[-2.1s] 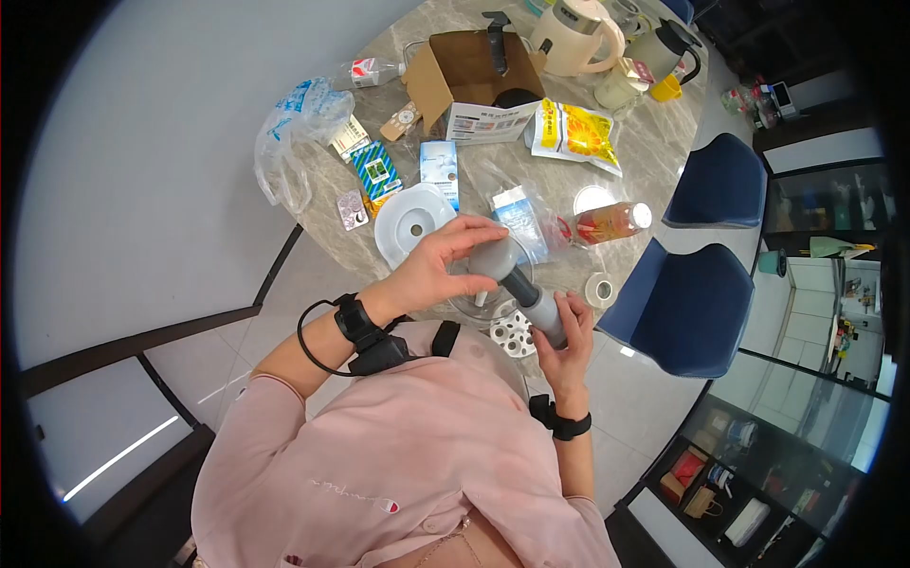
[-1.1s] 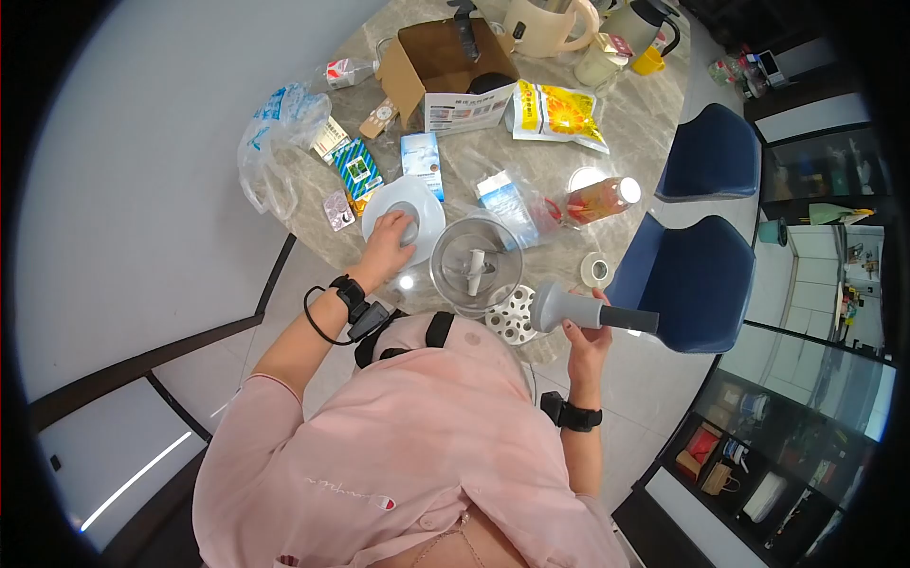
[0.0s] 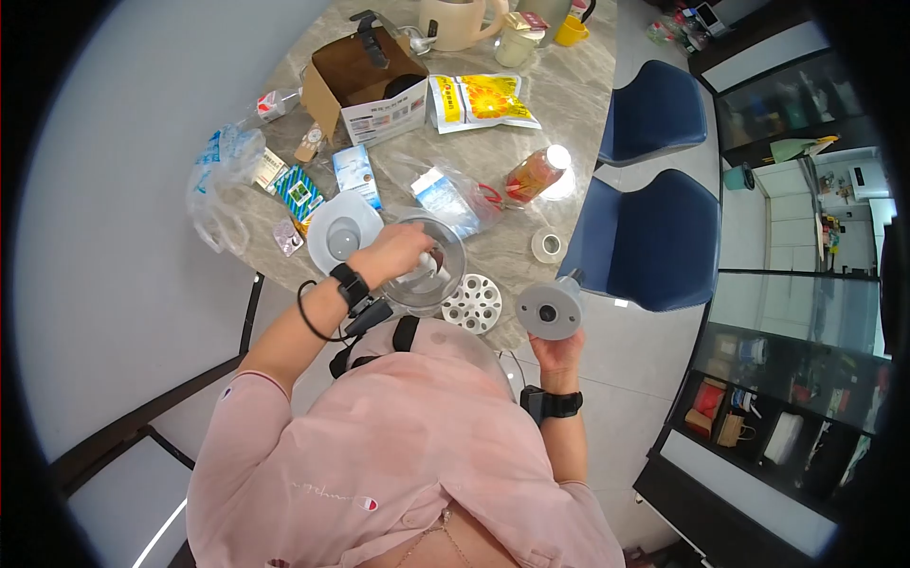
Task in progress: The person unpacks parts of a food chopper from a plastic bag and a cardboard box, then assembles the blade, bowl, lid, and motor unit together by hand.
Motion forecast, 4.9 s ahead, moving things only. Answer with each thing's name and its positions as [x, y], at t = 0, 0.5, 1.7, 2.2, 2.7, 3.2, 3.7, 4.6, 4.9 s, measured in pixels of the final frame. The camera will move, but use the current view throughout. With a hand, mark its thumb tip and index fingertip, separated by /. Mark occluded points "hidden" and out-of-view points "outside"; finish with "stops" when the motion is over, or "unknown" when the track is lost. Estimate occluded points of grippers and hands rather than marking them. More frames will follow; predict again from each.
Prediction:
grey chopper drive unit with dark plunger: [553, 305] [545, 263] [560, 267] [580, 310] [601, 341] [606, 356] [597, 339] [590, 294] [544, 262]
white shaft with chopper blades: [425, 264] [424, 263] [466, 279] [537, 305] [567, 328] [572, 340] [563, 325] [513, 292] [444, 277]
clear chopper bowl: [421, 263] [421, 263] [421, 263] [421, 263] [421, 263] [420, 258] [375, 261] [434, 263] [430, 278]
white perforated disc: [471, 304] [471, 304] [471, 304] [471, 304] [475, 304] [485, 317] stops
left hand: [414, 262]/[424, 254] [418, 277]/[418, 264] [453, 290]/[450, 273] [496, 299]/[502, 283] [477, 317]/[483, 307] [466, 293]/[459, 280] [336, 232]/[355, 230] [430, 316]/[448, 298] [407, 305]/[407, 288]
right hand: [580, 305]/[557, 287] [566, 271]/[551, 250] [556, 270]/[539, 243] [594, 307]/[567, 284] [618, 342]/[599, 317] [622, 358]/[607, 335] [615, 338]/[593, 315] [589, 292]/[572, 272] [517, 266]/[519, 246]

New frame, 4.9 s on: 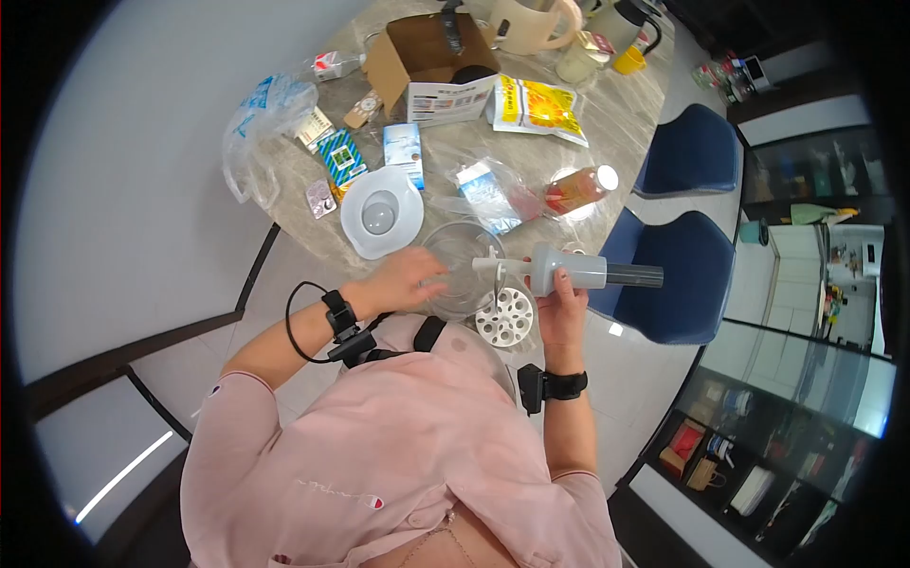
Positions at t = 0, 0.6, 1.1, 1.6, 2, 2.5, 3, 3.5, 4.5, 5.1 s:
grey chopper drive unit with dark plunger: [583, 273] [507, 254] [563, 270] [605, 341] [600, 348] [595, 347] [596, 345] [593, 344] [549, 279] [539, 243]
white shaft with chopper blades: [500, 266] [453, 259] [462, 262] [449, 241] [461, 250] [446, 253] [468, 251] [474, 263] [445, 235] [444, 236]
left hand: [441, 289]/[444, 272] [402, 260]/[407, 253] [456, 271]/[464, 253] [436, 229]/[435, 228] [439, 233]/[443, 235] [438, 233]/[448, 238] [454, 247]/[457, 239] [466, 268]/[470, 257] [426, 233]/[428, 222] [410, 221]/[421, 220]
right hand: [559, 271]/[561, 252] [473, 264]/[492, 234] [537, 271]/[548, 259] [591, 335]/[594, 329] [590, 342]/[590, 335] [585, 340]/[586, 334] [584, 337]/[586, 332] [578, 336]/[584, 331] [537, 296]/[570, 273] [540, 272]/[563, 257]

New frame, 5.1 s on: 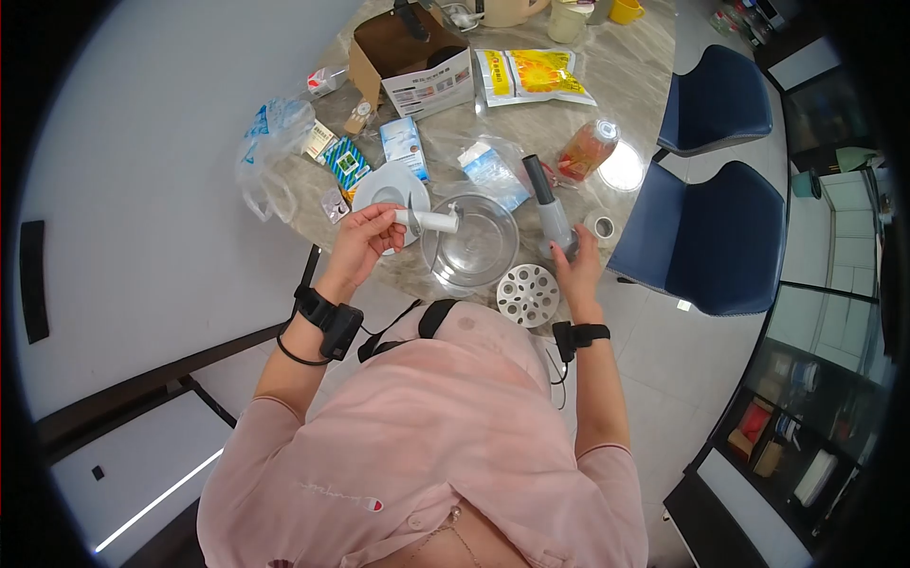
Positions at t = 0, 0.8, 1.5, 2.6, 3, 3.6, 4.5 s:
white shaft with chopper blades: [427, 220] [416, 219] [370, 220] [342, 228] [340, 230] [339, 232] [382, 224]
white perforated disc: [528, 295] [526, 299] [517, 245] [475, 241] [480, 243] [486, 241] [479, 246]
left hand: [388, 211]/[402, 209] [376, 218]/[397, 208] [334, 227]/[344, 225] [311, 236]/[318, 238] [309, 240]/[314, 244] [311, 242]/[317, 245] [347, 220]/[362, 217]
right hand: [554, 245]/[578, 226] [524, 330]/[514, 298] [543, 231]/[527, 226] [470, 250]/[465, 235] [479, 244]/[471, 238] [476, 251]/[469, 234] [488, 249]/[490, 244]

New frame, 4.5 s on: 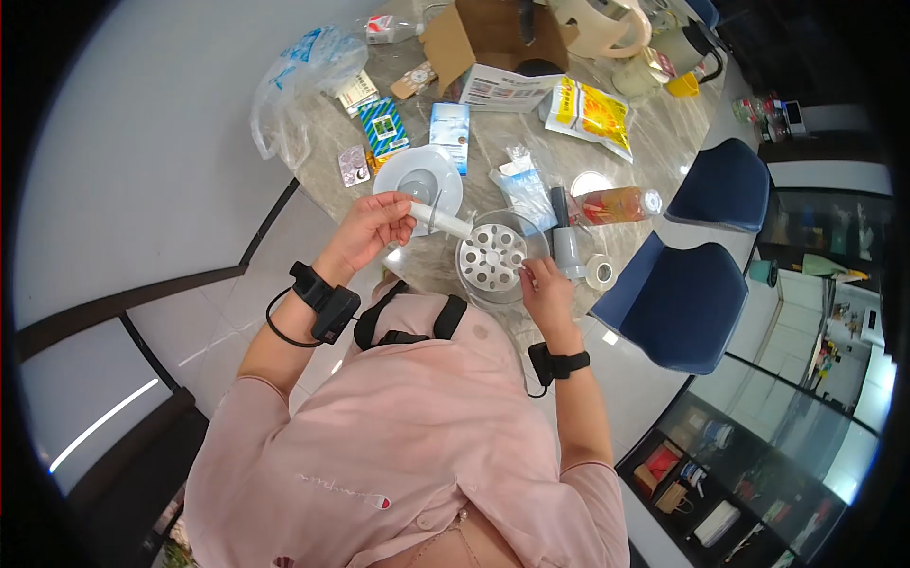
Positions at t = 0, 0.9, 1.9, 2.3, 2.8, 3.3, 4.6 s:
white shaft with chopper blades: [441, 220] [510, 266] [470, 221] [448, 204] [484, 233] [507, 242] [504, 253]
white perforated disc: [493, 258] [493, 258] [491, 249] [529, 262] [534, 271] [563, 268] [498, 261]
left hand: [403, 203]/[417, 204] [513, 277]/[518, 262] [448, 208]/[453, 205] [415, 195]/[432, 190] [454, 214]/[465, 215] [485, 233]/[496, 223] [508, 250]/[509, 239]
right hand: [521, 273]/[525, 268] [550, 295]/[552, 288] [515, 285]/[514, 282] [577, 271]/[569, 268] [589, 278]/[572, 269] [588, 296]/[596, 284] [549, 285]/[554, 266]

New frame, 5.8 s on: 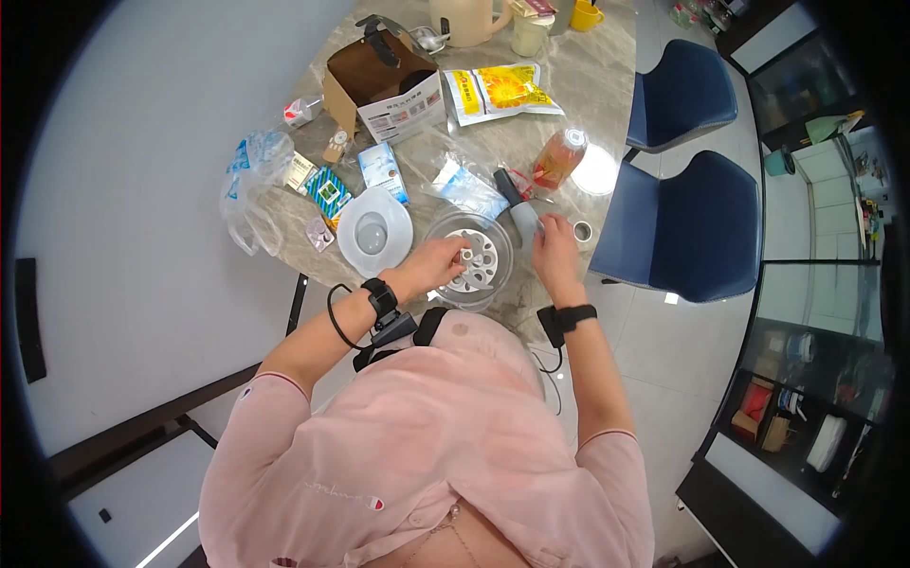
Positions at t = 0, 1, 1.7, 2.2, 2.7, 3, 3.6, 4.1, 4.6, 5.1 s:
grey chopper drive unit with dark plunger: [523, 216] [534, 228] [493, 234] [451, 244] [474, 256] [476, 259] [486, 267] stops
left hand: [462, 267]/[466, 252] [401, 252]/[405, 246] [399, 261]/[403, 255] [410, 237]/[415, 228] [483, 229]/[494, 238] [485, 231]/[497, 221] [518, 224]/[516, 198] [508, 239]/[506, 221] [515, 227]/[509, 212] [524, 217]/[516, 201]
right hand: [537, 231]/[542, 217] [515, 241]/[534, 212] [475, 248]/[499, 220] [448, 263]/[453, 230] [465, 267]/[475, 231] [459, 265]/[474, 226] [467, 269]/[473, 245] [469, 268]/[483, 240] [467, 266]/[481, 240] [464, 265]/[479, 230]

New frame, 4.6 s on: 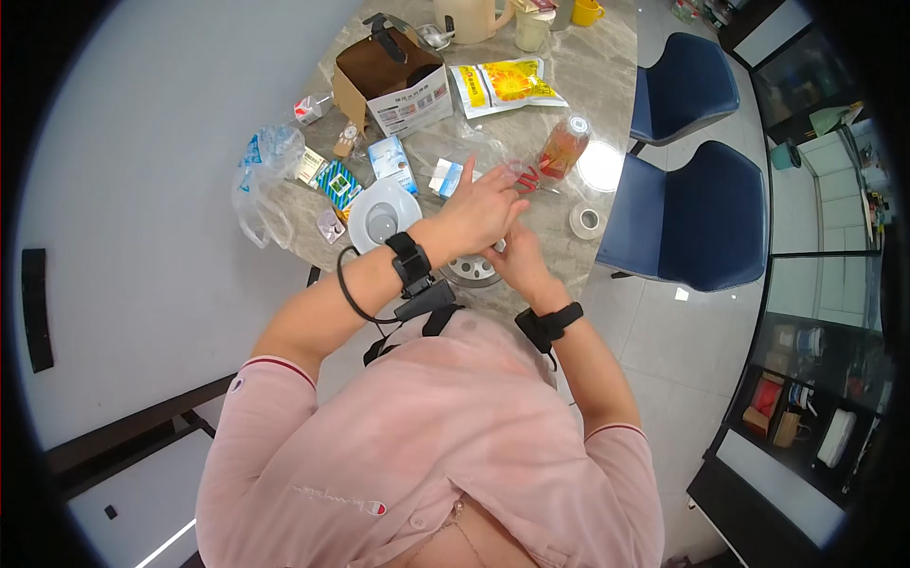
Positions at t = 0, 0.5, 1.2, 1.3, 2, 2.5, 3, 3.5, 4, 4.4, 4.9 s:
grey chopper drive unit with dark plunger: [499, 246] [497, 243] [499, 244] [501, 246] [494, 247] [478, 223] [449, 234] [442, 240] [414, 229] [440, 234] [446, 228]
left hand: [522, 209]/[516, 196] [530, 198]/[522, 183] [520, 201]/[506, 206] [518, 206]/[506, 210] [500, 226]/[478, 221] [470, 239]/[462, 180] [466, 257]/[463, 221] [474, 270]/[475, 228] [383, 240]/[383, 230] [379, 241]/[381, 233] [475, 264]/[473, 211]
right hand: [476, 250]/[489, 224] [473, 248]/[487, 214] [475, 252]/[486, 217] [475, 252]/[488, 216] [474, 255]/[484, 227] [475, 251]/[483, 217] [449, 234]/[455, 213] [404, 219]/[408, 204] [420, 234]/[426, 226] [442, 240]/[436, 211] [400, 200]/[412, 179]

